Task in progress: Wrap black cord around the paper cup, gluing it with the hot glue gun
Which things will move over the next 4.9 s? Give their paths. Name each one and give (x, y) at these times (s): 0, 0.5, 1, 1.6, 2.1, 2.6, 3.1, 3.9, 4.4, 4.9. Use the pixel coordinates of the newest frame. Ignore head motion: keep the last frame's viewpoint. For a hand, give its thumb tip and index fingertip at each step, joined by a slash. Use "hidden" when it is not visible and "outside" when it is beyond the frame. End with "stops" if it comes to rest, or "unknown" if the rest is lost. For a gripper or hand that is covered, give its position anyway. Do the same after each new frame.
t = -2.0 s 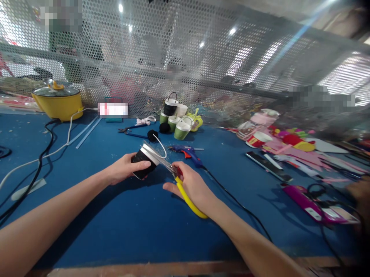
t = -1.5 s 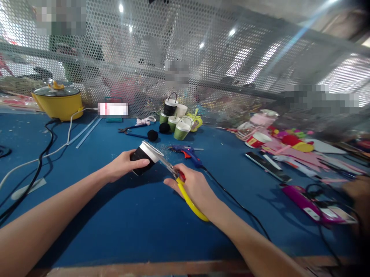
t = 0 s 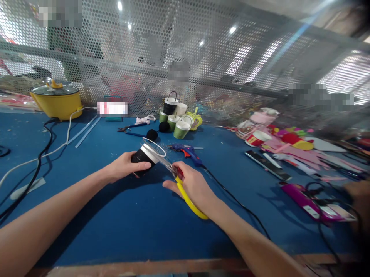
paper cup wrapped in black cord: (144, 160) (143, 160) (143, 159) (144, 160) (142, 158) (142, 156) (142, 156) (124, 138) (120, 137) (123, 139)
scissors with red and yellow handles: (177, 177) (177, 176) (177, 177) (177, 176) (177, 178) (177, 178) (180, 170) (183, 188) (183, 193) (191, 180)
white paper cup rim ring: (154, 148) (153, 145) (154, 146) (154, 146) (152, 149) (152, 149) (162, 149) (153, 168) (146, 175) (157, 160)
left hand: (152, 164)/(149, 161) (149, 158)/(148, 160) (151, 164)/(149, 160) (151, 165)/(149, 161) (150, 164)/(148, 160) (149, 164)/(144, 158) (146, 164)/(147, 155) (122, 132)/(130, 136) (118, 130)/(127, 133) (122, 132)/(130, 136)
right hand: (162, 183)/(171, 171) (162, 183)/(172, 172) (163, 179)/(172, 172) (161, 184)/(171, 170) (161, 182)/(172, 173) (162, 181)/(172, 175) (168, 176)/(174, 168) (175, 204)/(176, 189) (179, 209)/(173, 189) (189, 173)/(173, 175)

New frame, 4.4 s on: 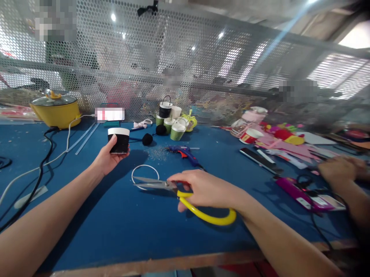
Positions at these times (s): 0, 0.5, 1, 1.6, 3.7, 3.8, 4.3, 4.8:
paper cup wrapped in black cord: (119, 142) (121, 143) (134, 151) (151, 169) (128, 149) (131, 151) (149, 166) (148, 166)
scissors with red and yellow handles: (179, 192) (185, 178) (181, 165) (177, 168) (179, 176) stops
white paper cup rim ring: (145, 177) (154, 162) (153, 159) (150, 155) hidden hidden hidden hidden
left hand: (116, 135)/(125, 138) (120, 137)/(128, 141) (130, 143)/(141, 144) (157, 179)/(151, 171) (130, 145)/(134, 147) (132, 147)/(137, 149) (155, 181)/(151, 156) (156, 182)/(151, 157)
right hand: (177, 207)/(171, 188) (183, 172)/(170, 175) (173, 164)/(173, 163) (168, 167)/(173, 170) (205, 137)/(184, 152) (174, 147)/(165, 153) (161, 152)/(155, 151) (157, 164)/(160, 169)

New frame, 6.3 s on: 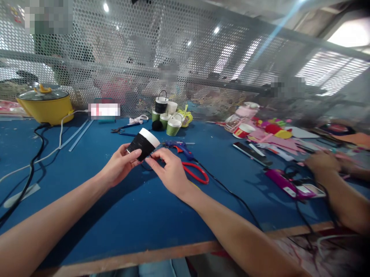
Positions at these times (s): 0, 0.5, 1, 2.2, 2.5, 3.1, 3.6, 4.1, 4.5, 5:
paper cup wrapped in black cord: (143, 145) (131, 139) (148, 165) (142, 155) (139, 148) (140, 151) (141, 156) (90, 112) (141, 161) (140, 161)
blue hot glue gun: (180, 147) (180, 147) (180, 147) (180, 147) (180, 147) (180, 147) (178, 147) (189, 133) (179, 149) (175, 162)
black cord: (147, 165) (152, 163) (160, 170) (150, 175) (148, 174) (148, 175) (145, 176) (115, 144) (137, 145) (130, 146)
left hand: (140, 148)/(138, 146) (120, 138)/(137, 146) (143, 153)/(146, 147) (144, 157)/(139, 143) (142, 155)/(136, 137) (142, 155)/(139, 141) (140, 151)/(139, 146) (92, 110)/(90, 105) (140, 152)/(139, 151) (140, 152)/(139, 152)
right hand: (147, 159)/(152, 161) (162, 155)/(158, 146) (156, 154)/(158, 161) (153, 156)/(152, 155) (156, 147)/(157, 159) (154, 154)/(154, 156) (178, 144)/(179, 142) (183, 141)/(185, 144) (173, 158)/(177, 164) (171, 168)/(171, 171)

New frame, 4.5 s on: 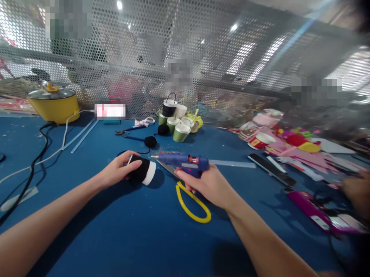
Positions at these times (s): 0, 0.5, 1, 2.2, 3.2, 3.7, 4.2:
blue hot glue gun: (185, 163) (180, 177) (177, 181) (182, 176) (182, 173) (181, 178) (176, 187)
black cord: (139, 152) (131, 153) stops
right hand: (178, 172)/(181, 178) (175, 182)/(175, 185) (175, 185)/(173, 187) (177, 184)/(175, 184) (178, 181)/(188, 194) (177, 184)/(179, 188) (174, 191)/(179, 194)

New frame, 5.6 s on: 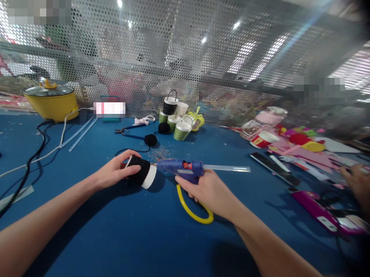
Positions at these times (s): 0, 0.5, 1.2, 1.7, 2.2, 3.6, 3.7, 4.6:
paper cup wrapped in black cord: (142, 172) (142, 171) (142, 172) (140, 161) (139, 154) (147, 186) (148, 186) (150, 183)
blue hot glue gun: (183, 168) (181, 179) (183, 169) (185, 148) (183, 153) stops
black cord: (133, 150) (132, 150) (132, 150) (132, 160) (131, 172) (157, 171) (158, 170) (160, 167)
left hand: (142, 166)/(142, 159) (142, 163)/(140, 159) (142, 166)/(141, 160) (137, 156)/(137, 152) (137, 154)/(135, 149) (149, 167)/(141, 178) (150, 168)/(143, 179) (150, 169)/(149, 172)
right hand: (179, 177)/(187, 191) (178, 187)/(179, 192) (178, 176)/(187, 190) (182, 154)/(185, 158) (166, 157)/(169, 166) (161, 168)/(158, 172) (162, 165)/(160, 168) (164, 164)/(162, 167)

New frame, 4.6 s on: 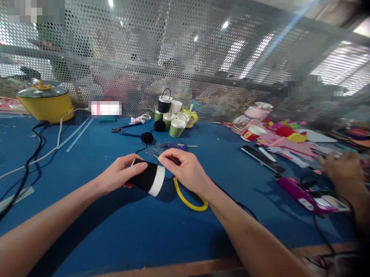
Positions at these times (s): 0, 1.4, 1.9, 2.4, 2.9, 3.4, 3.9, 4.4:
paper cup wrapped in black cord: (149, 177) (143, 169) (143, 169) (142, 167) (142, 169) (140, 167) stops
blue hot glue gun: (178, 147) (178, 147) (181, 148) (184, 135) (181, 152) (183, 163) stops
black cord: (158, 162) (155, 165) (162, 188) (164, 187) (163, 182) (164, 182) (162, 179) (161, 178)
left hand: (148, 164)/(147, 168) (149, 171)/(143, 161) (147, 174)/(143, 159) (148, 170)/(143, 158) (144, 179)/(143, 160) (142, 172)/(141, 159) (143, 159)/(139, 161) (141, 153)/(136, 161)
right hand: (161, 158)/(159, 162) (159, 163)/(159, 164) (187, 150)/(188, 154) (183, 148)/(185, 147) (176, 164)/(174, 165) (175, 171)/(186, 182) (176, 171)/(183, 180) (175, 171)/(186, 183)

